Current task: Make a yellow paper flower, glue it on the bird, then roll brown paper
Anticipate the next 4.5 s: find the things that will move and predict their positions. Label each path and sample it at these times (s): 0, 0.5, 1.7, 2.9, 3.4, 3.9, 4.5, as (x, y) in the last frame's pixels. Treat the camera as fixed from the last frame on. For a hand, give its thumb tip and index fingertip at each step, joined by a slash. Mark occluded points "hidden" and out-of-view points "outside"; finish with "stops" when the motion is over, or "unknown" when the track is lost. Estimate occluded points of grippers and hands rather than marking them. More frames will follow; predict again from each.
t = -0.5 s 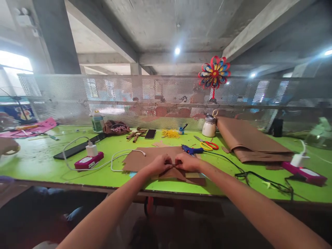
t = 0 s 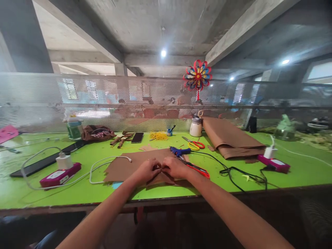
small brown paper sheet: (161, 178) (162, 176) (163, 175) (163, 173) (162, 174) (162, 171) (161, 171)
left hand: (161, 170)/(161, 168) (162, 171)/(162, 172) (159, 171)/(163, 172) (155, 172)/(158, 174) (161, 171)/(159, 173) (154, 172)/(155, 175) (153, 173)/(154, 173)

